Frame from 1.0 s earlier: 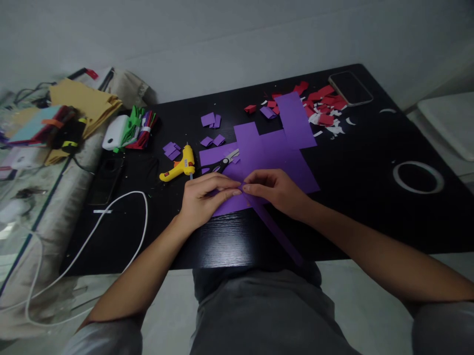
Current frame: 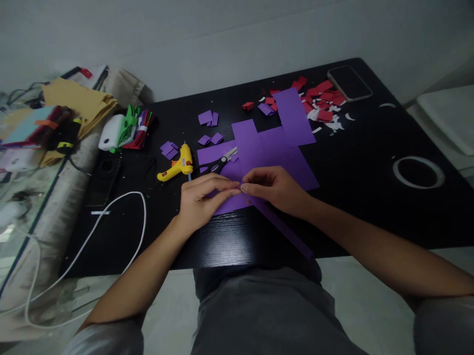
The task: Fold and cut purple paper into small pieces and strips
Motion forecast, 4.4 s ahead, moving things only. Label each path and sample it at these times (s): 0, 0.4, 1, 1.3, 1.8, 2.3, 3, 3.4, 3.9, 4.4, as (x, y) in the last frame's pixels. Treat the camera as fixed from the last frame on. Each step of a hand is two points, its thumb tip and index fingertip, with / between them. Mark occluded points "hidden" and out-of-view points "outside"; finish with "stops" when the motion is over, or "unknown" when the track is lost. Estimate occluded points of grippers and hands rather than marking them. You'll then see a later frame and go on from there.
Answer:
long purple paper strip: (277, 222) (277, 221) (277, 220) (275, 220) (271, 221) (267, 218) (265, 211) (263, 209) (260, 206) (254, 202)
left hand: (238, 193)/(240, 187) (238, 193)/(240, 189) (238, 194)/(241, 188) (238, 192)/(240, 186) (238, 185)/(234, 192) (234, 183)/(230, 190) (231, 178)/(228, 187) (237, 178)/(231, 184) (243, 186)/(234, 187) (238, 180)/(229, 183)
right hand: (239, 188)/(241, 189) (238, 189)/(241, 190) (239, 190)/(242, 190) (239, 188)/(241, 188) (238, 189)/(239, 190) (236, 193)/(240, 197) (234, 190)/(235, 201) (231, 188)/(234, 201) stops

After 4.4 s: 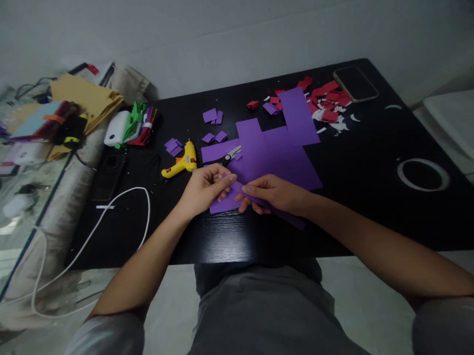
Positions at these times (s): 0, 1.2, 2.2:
long purple paper strip: (258, 200) (247, 190) (244, 182)
right hand: (239, 189)/(236, 202) (237, 186)/(238, 200) (238, 183)/(237, 189)

